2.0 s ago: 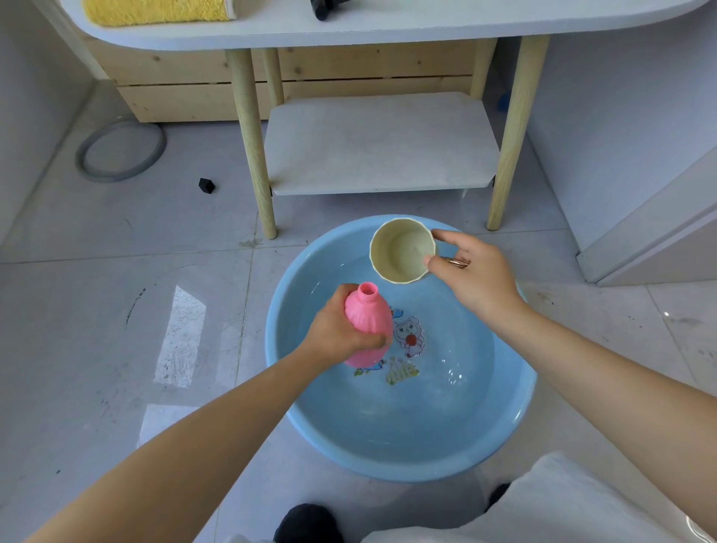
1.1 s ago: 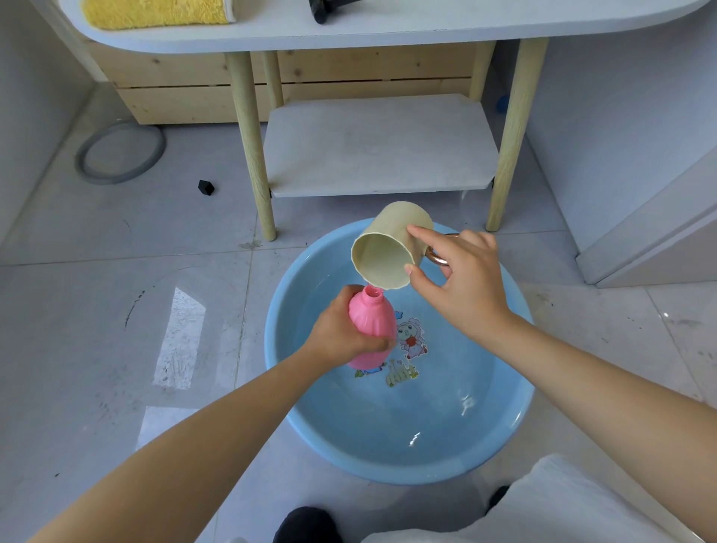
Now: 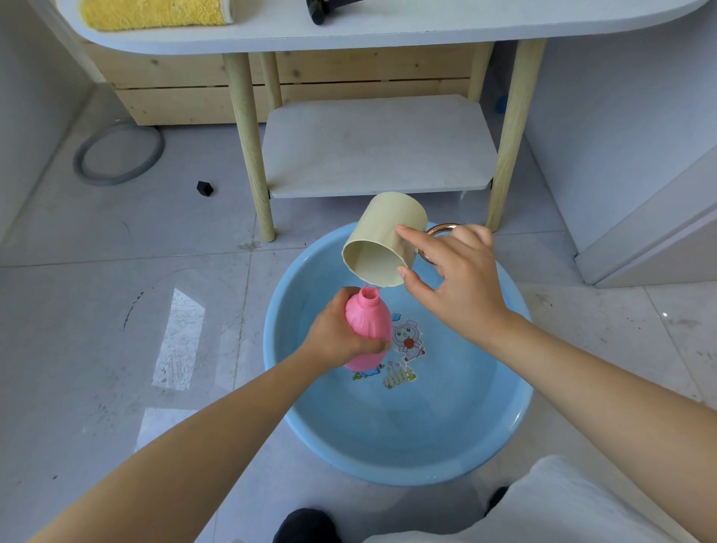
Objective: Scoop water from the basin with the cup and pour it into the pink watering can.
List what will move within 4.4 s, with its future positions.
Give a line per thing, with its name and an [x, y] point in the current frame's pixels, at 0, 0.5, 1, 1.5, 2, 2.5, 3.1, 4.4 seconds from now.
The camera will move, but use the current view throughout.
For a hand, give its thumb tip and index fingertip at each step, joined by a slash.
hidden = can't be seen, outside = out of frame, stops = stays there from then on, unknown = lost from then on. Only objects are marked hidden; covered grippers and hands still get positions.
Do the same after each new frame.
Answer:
cream cup with metal ring handle: [384, 238] [379, 239] [376, 235] [415, 249] [438, 297] [423, 286] [400, 249] [389, 240]
right hand: [402, 259]/[402, 224] [400, 262]/[396, 228] [399, 260]/[395, 228] [424, 268]/[427, 238] [446, 317]/[435, 294] [438, 283]/[443, 268] [420, 260]/[427, 224] [411, 262]/[414, 224]

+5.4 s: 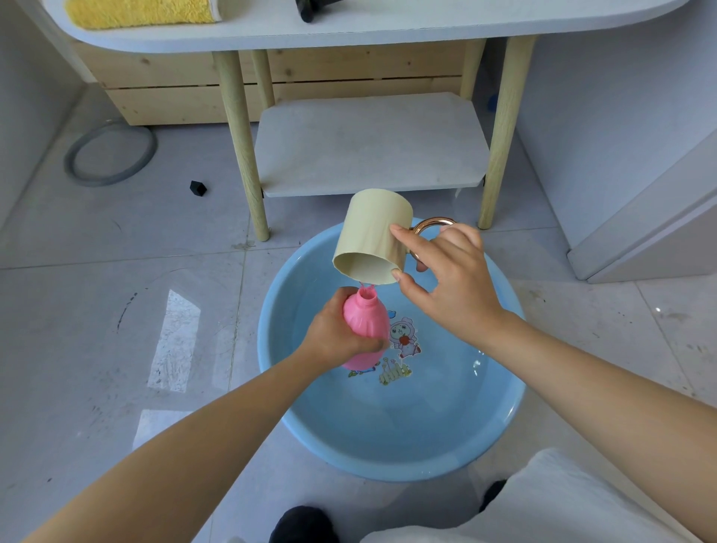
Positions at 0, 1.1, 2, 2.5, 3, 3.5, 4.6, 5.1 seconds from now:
cream cup with metal ring handle: [372, 236] [421, 264] [419, 300] [403, 253] [380, 241] [379, 237] [375, 231] [370, 231]
pink spray bottle body: [366, 328] [358, 316] [356, 315] [364, 319] stops
left hand: [387, 339]/[365, 293] [383, 324]/[353, 280] [381, 323]/[349, 279] [386, 329]/[359, 282] stops
right hand: [399, 260]/[398, 222] [430, 281]/[437, 255] [433, 296]/[437, 282] [425, 256]/[427, 237] [396, 258]/[401, 224] [397, 256]/[399, 221] [395, 255]/[398, 220] [392, 255]/[393, 218]

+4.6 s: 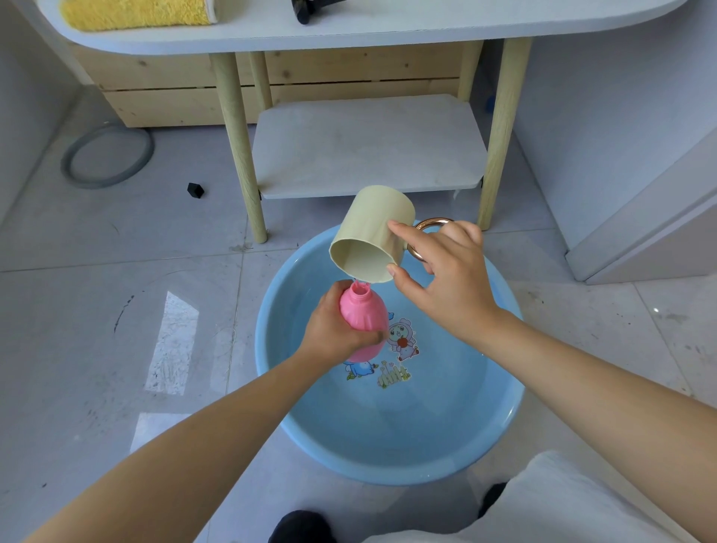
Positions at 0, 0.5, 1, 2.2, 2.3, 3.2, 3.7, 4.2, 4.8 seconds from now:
cream cup with metal ring handle: [372, 233] [368, 233] [365, 232] [429, 278] [430, 286] [408, 261] [383, 239] [377, 236] [371, 231]
right hand: [393, 257]/[396, 222] [390, 257]/[391, 220] [388, 257]/[387, 220] [443, 312]/[442, 279] [450, 325]/[444, 292] [426, 262]/[432, 245] [396, 260]/[401, 226] [393, 261]/[396, 226] [392, 257]/[393, 222]

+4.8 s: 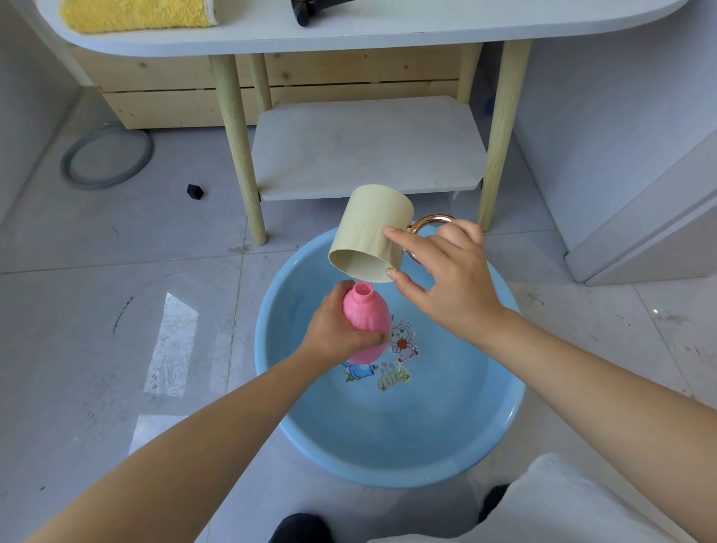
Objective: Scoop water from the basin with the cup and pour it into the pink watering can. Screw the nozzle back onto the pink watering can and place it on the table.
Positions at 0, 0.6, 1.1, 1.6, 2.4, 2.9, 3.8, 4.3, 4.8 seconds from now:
cream cup with metal ring handle: [371, 233] [380, 230] [418, 256] [418, 268] outside outside outside stops
pink spray bottle body: [366, 324] [365, 322] [357, 319] [350, 302] outside outside outside outside outside
black spray nozzle: [307, 10] [307, 10] [307, 10] [307, 10] [307, 10] [307, 10] [307, 10] [338, 7] outside
left hand: [387, 333]/[364, 289] [386, 332]/[363, 285] [379, 329]/[353, 283] [375, 310]/[346, 263] outside outside outside [348, 11]/outside outside
right hand: [392, 259]/[393, 224] [396, 255]/[403, 220] [437, 289]/[430, 257] [430, 264]/[440, 252] outside outside outside outside outside

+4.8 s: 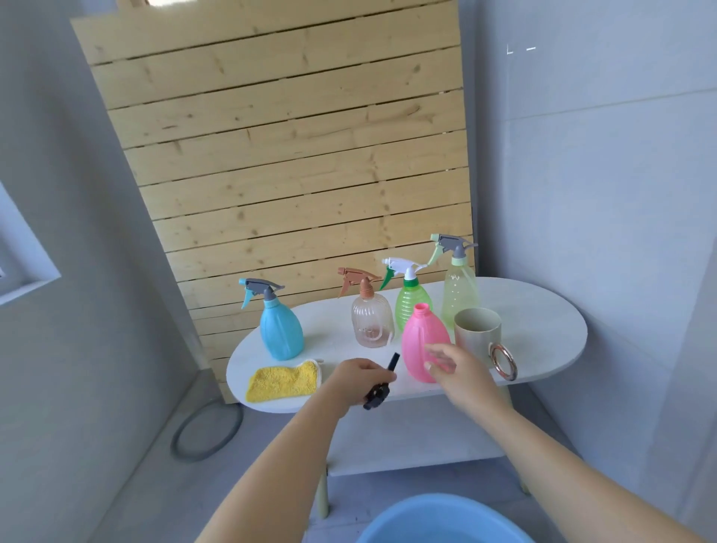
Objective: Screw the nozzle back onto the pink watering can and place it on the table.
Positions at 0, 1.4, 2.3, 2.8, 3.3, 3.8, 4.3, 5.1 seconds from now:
black spray nozzle: [380, 389] [439, 213] [407, 291] [407, 290] [406, 290] [406, 289] [417, 295] [408, 301]
left hand: [394, 378]/[386, 381] [419, 313]/[407, 303] [434, 332]/[407, 314] stops
right hand: [426, 362]/[420, 345] [446, 208]/[444, 223] [416, 296]/[428, 297] [415, 290]/[394, 271] [414, 293]/[406, 285] [418, 291]/[413, 285] [416, 288]/[410, 282] [414, 284]/[416, 289]

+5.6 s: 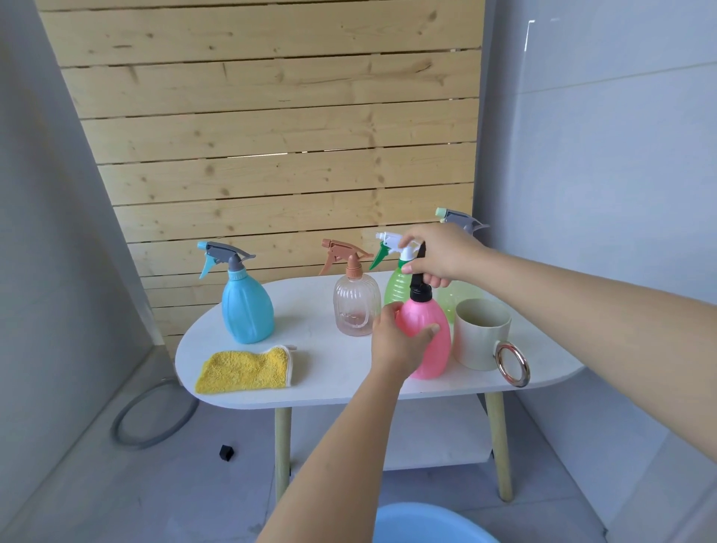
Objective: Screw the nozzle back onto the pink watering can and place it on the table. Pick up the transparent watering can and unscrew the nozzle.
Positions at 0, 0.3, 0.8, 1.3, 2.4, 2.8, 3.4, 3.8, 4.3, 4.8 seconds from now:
pink spray bottle body: [423, 337] [424, 337] [425, 337] [420, 337] [414, 342] [396, 341] [316, 321] [303, 305] stops
black spray nozzle: [420, 277] [420, 279] [435, 282] [427, 279] [415, 286] [386, 283] [298, 267] [287, 253] stops
left hand: [436, 323]/[401, 301] [436, 322]/[402, 300] [436, 322]/[401, 300] [440, 328]/[401, 309] [430, 330]/[395, 302] [404, 340]/[382, 314] [303, 317]/[290, 310] [289, 307]/[278, 287] [327, 311]/[324, 282] [347, 308]/[330, 291]
right hand: [403, 265]/[402, 248] [417, 269]/[404, 261] [403, 269]/[423, 257] [414, 268]/[408, 265] [413, 250]/[417, 276] [414, 327]/[409, 306] [326, 311]/[327, 290] [311, 304]/[316, 284] [366, 309]/[370, 286] [365, 319]/[375, 285]

